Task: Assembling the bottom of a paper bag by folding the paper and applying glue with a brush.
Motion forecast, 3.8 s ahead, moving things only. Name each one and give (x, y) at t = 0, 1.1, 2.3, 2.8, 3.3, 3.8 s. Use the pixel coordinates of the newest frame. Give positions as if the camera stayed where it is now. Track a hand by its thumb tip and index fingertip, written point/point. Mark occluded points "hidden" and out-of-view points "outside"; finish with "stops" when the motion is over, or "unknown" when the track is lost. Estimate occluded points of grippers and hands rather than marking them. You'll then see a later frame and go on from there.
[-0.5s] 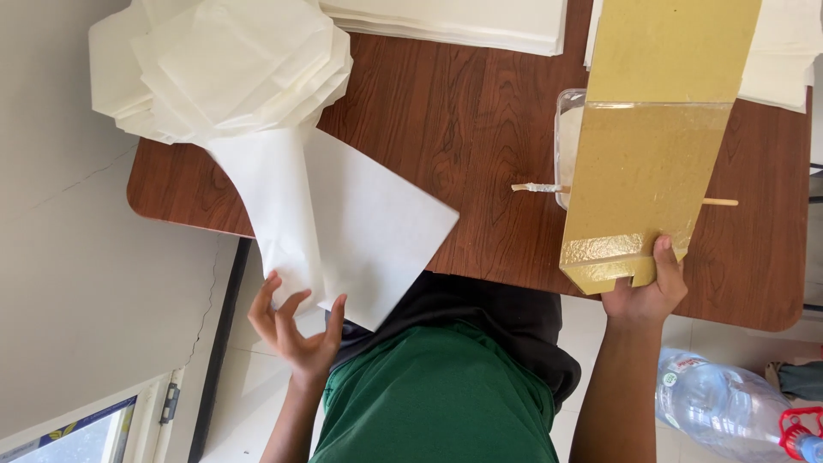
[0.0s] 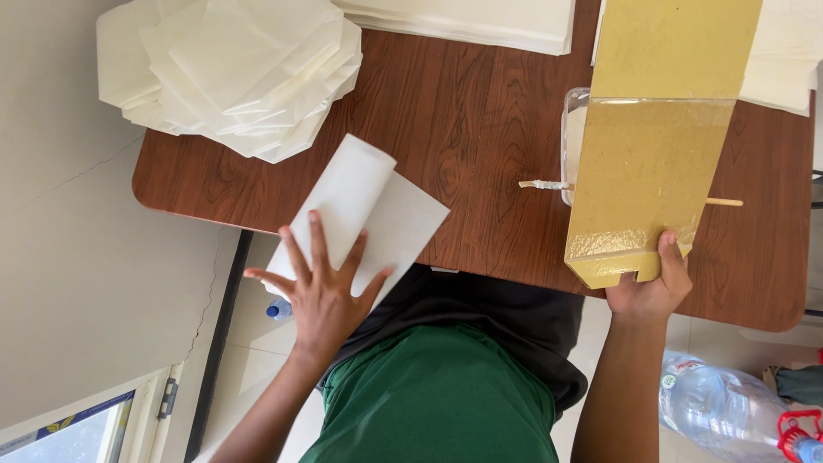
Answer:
white paper sheet: (360, 221) (441, 185) (426, 180) stops
yellow cardboard template: (660, 118) (636, 150) (421, 174) (411, 147) (403, 159) (418, 148)
clear plastic tub of white glue: (574, 145) (574, 145) (574, 145) (574, 145) (602, 130) (644, 96)
wooden glue brush: (630, 193) (630, 193) (630, 193) (630, 193) (626, 183) (666, 133)
left hand: (397, 270)/(369, 224) (394, 177)/(367, 134) (394, 240)/(365, 204) (357, 176)/(368, 158) (355, 177)/(364, 160) (377, 171)/(381, 154)
right hand: (669, 234)/(668, 198) (662, 248)/(663, 210) (477, 266)/(490, 231) (475, 251)/(514, 186) (569, 129)/(654, 61) (616, 122)/(665, 87)

